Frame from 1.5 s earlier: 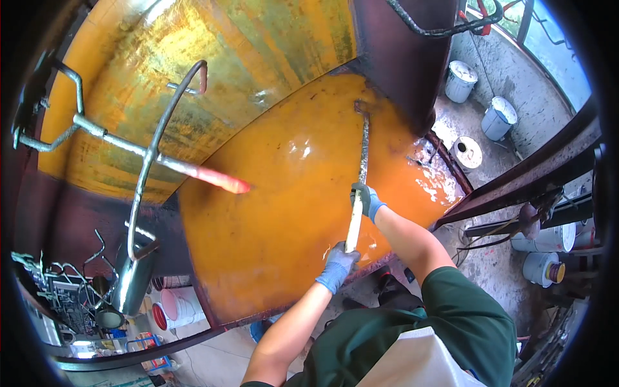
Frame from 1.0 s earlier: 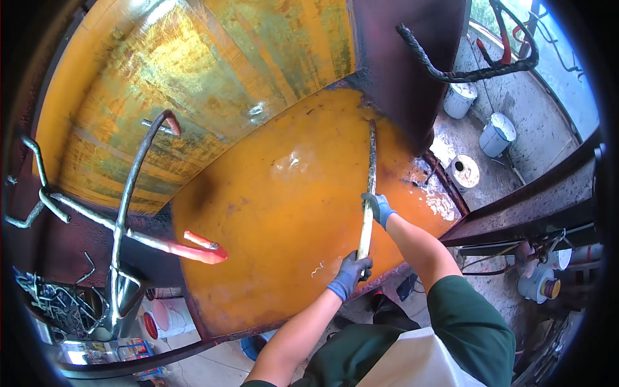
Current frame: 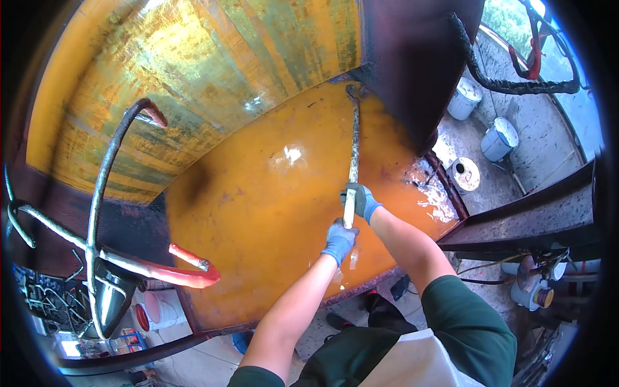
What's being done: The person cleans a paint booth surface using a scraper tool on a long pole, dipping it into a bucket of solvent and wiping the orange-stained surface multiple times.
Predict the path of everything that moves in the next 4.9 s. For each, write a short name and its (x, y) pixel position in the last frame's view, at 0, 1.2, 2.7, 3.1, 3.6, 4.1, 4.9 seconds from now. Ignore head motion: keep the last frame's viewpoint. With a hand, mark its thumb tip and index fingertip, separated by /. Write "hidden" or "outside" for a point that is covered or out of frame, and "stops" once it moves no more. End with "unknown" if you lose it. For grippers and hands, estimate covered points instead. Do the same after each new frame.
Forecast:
long-handled round skimmer: (354, 163) (331, 199) outside (290, 386) (296, 382) outside (300, 319)
left hand: (356, 229)/(348, 223) (334, 295)/(331, 287) outside outside outside outside outside/(301, 385)
right hand: (347, 185)/(345, 187) (330, 240)/(325, 238) (361, 304)/(365, 300) (368, 302)/(371, 299) (386, 310)/(387, 310) (386, 314)/(388, 311) (295, 356)/(292, 352)

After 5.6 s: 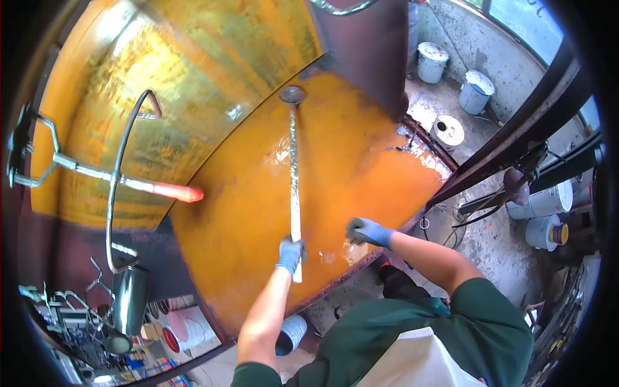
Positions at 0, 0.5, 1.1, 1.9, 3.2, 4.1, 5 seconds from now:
long-handled round skimmer: (295, 184) (299, 132) (318, 124) (313, 188) (332, 385) (341, 375) (308, 369)
left hand: (305, 243)/(303, 241) (309, 164)/(307, 166) (320, 158)/(320, 158) (317, 261)/(314, 259) outside outside outside
right hand: (352, 235)/(350, 233) (474, 310)/(473, 312) (457, 329)/(457, 326) (455, 287)/(454, 283) (380, 257)/(379, 257) (397, 267)/(398, 266) (396, 278)/(397, 272)

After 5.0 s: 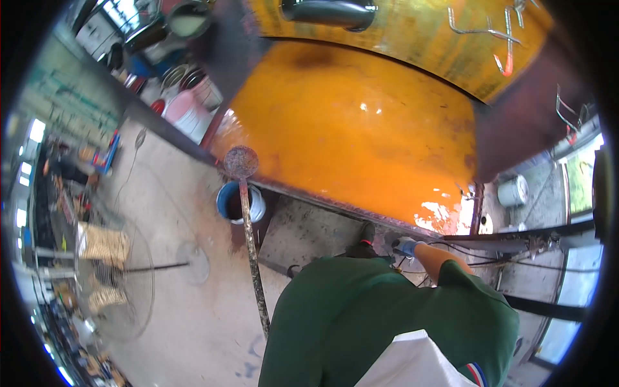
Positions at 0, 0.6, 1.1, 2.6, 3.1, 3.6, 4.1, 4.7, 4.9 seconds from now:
long-handled round skimmer: (251, 244) (313, 155) (356, 105) (428, 135) (440, 146) (418, 151) (391, 165) (425, 161) (434, 161)
left hand: (282, 351)/(278, 351) (285, 237)/(280, 239) (340, 141)/(336, 142) (402, 159)/(399, 158) (409, 173)/(405, 172) (354, 202)/(348, 193) (306, 212)/(301, 202) (362, 183)/(356, 175) (376, 176)/(371, 168)
right hand: (392, 250)/(394, 249) (417, 289)/(418, 291) (412, 309)/(407, 317) (406, 301)/(404, 300) (425, 246)/(423, 245) (386, 162)/(382, 163) (365, 170)/(363, 169) (407, 160)/(407, 161) (417, 159)/(417, 160)

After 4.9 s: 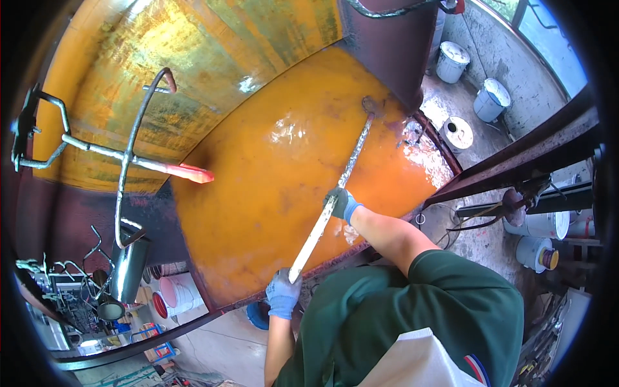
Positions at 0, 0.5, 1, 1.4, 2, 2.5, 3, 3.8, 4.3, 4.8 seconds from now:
long-handled round skimmer: (340, 187) (349, 186) (319, 224) (328, 230) (348, 214) (346, 216) (326, 244) (336, 248) (315, 257) (311, 255)
left hand: (298, 276)/(289, 273) (302, 278)/(295, 275) (267, 327)/(260, 323) (265, 327)/(259, 323) (290, 306)/(283, 301) (286, 309)/(279, 305) (259, 333)/(253, 328) (282, 334)/(276, 331) (289, 357)/(282, 355) (286, 350)/(279, 348)
right hand: (329, 192)/(331, 193) (335, 191)/(337, 190) (306, 237)/(304, 242) (311, 243)/(309, 247) (332, 224)/(330, 226) (329, 228)/(326, 229) (309, 254)/(308, 256) (321, 258)/(319, 259) (303, 273)/(304, 279) (302, 267)/(302, 273)

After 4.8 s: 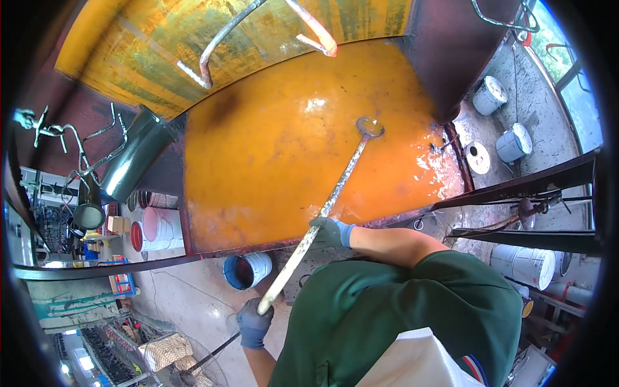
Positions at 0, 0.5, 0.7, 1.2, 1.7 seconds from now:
long-handled round skimmer: (325, 212) (344, 176) (341, 170) (324, 164) (337, 173)
left hand: (270, 308)/(263, 304) (301, 268)/(292, 268) (308, 264)/(298, 266) (312, 264)/(302, 254) (305, 279)/(300, 270)
right hand: (311, 224)/(308, 230) (330, 187)/(330, 193) (327, 183)/(329, 191) (314, 179)/(317, 183) (324, 196)/(327, 199)

